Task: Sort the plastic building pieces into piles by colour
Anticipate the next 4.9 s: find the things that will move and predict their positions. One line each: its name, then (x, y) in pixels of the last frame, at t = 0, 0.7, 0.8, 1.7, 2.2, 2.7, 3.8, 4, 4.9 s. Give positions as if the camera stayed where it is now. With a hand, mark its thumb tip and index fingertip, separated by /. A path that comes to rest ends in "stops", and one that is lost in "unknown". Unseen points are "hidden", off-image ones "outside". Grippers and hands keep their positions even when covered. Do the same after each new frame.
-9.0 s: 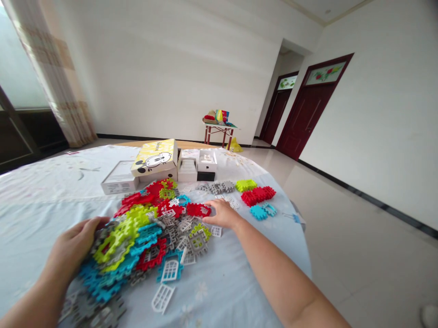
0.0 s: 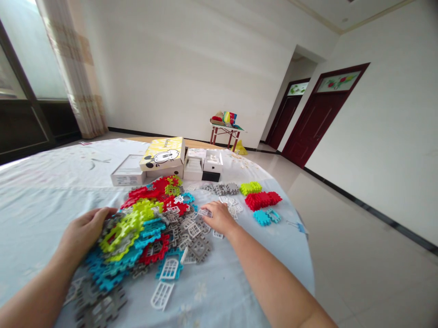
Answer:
small white window piece: (205, 212) (211, 213) (209, 214) (206, 211) (209, 211) (220, 201) (222, 206) hidden hidden
small white window piece: (204, 213) (204, 213) (204, 213) (204, 213) (204, 213) (204, 213) (232, 200) hidden hidden
right hand: (204, 218)/(201, 210) (208, 218)/(208, 209) (207, 223)/(207, 212) (207, 215)/(204, 208) (208, 216)/(206, 206) (219, 204)/(215, 199) (234, 204)/(232, 197) (225, 226)/(223, 218) (206, 241)/(205, 231)

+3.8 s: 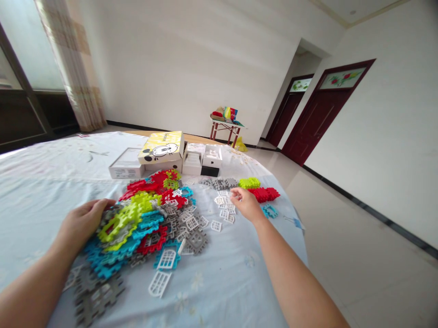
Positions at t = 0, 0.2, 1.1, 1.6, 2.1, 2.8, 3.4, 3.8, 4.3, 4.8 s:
grey square piece: (197, 240) (197, 240) (199, 239) (205, 214) (206, 221) (224, 190) (223, 184) hidden hidden hidden
large lime green gear piece: (120, 223) (120, 223) (120, 223) (120, 223) (120, 223) (135, 216) (131, 220) (138, 221) (159, 214) (163, 218)
left hand: (109, 202)/(114, 204) (109, 202)/(114, 204) (110, 203)/(114, 205) (110, 202)/(113, 204) (99, 203)/(97, 204) (137, 201)/(137, 198) (137, 202)/(137, 200) (152, 218)/(143, 215) (168, 219)/(170, 211) (169, 215)/(172, 204)
right hand: (232, 199)/(230, 192) (222, 220)/(221, 211) (203, 234)/(203, 224) (211, 218)/(207, 213) (207, 231)/(204, 215) (224, 198)/(223, 186) (225, 187)/(223, 180) (225, 208)/(222, 200) (216, 223)/(211, 214) (216, 224)/(211, 216)

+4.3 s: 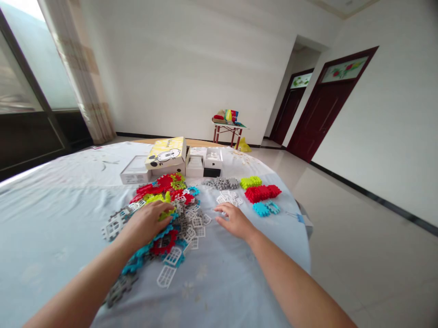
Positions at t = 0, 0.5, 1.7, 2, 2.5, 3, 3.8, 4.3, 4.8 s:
small white window piece: (206, 219) (206, 219) (206, 219) (208, 216) (224, 216) stops
left hand: (173, 217)/(175, 210) (173, 212)/(176, 203) (199, 228)/(199, 222) (214, 210)/(212, 202) (218, 218)/(212, 209) (209, 223)/(206, 214) (207, 227)/(206, 214) (212, 196)/(214, 195) (211, 216)/(211, 209)
right hand: (218, 219)/(213, 212) (218, 221)/(214, 213) (233, 209)/(230, 208) stops

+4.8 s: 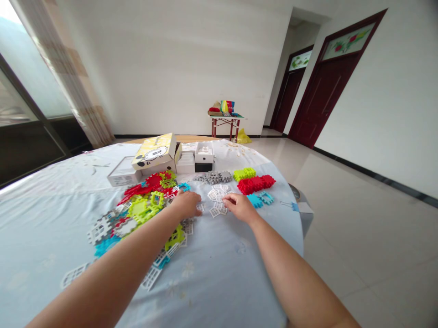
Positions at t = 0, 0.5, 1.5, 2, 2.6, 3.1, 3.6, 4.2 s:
small white window piece: (200, 208) (207, 191) hidden hidden hidden hidden hidden hidden
grey square piece: hidden hidden (197, 196) (196, 208) (209, 178) (225, 173) (215, 176) hidden
left hand: (200, 213)/(200, 205) (206, 195)/(204, 191) (192, 197)/(193, 196) (198, 213)/(195, 201) (209, 186)/(209, 173) (225, 176)/(224, 165) (212, 181)/(212, 169) (200, 196)/(198, 193)

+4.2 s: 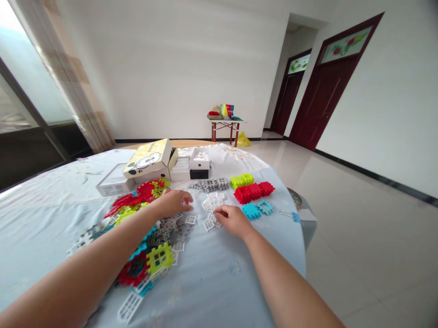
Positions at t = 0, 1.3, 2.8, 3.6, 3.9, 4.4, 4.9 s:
blue gear frame piece: (178, 195) (178, 195) (184, 190) (193, 222) (197, 220) (203, 198) (270, 199)
left hand: (193, 208)/(192, 204) (180, 234)/(192, 225) (187, 198)/(183, 191) (195, 212)/(194, 206) (201, 231)/(195, 216) (207, 207)/(205, 187) (269, 209)/(267, 191)
right hand: (216, 216)/(213, 215) (216, 217)/(213, 216) (214, 218)/(210, 217) (214, 218)/(212, 217) (215, 218)/(212, 217) (209, 223)/(208, 225) (208, 224)/(206, 207)

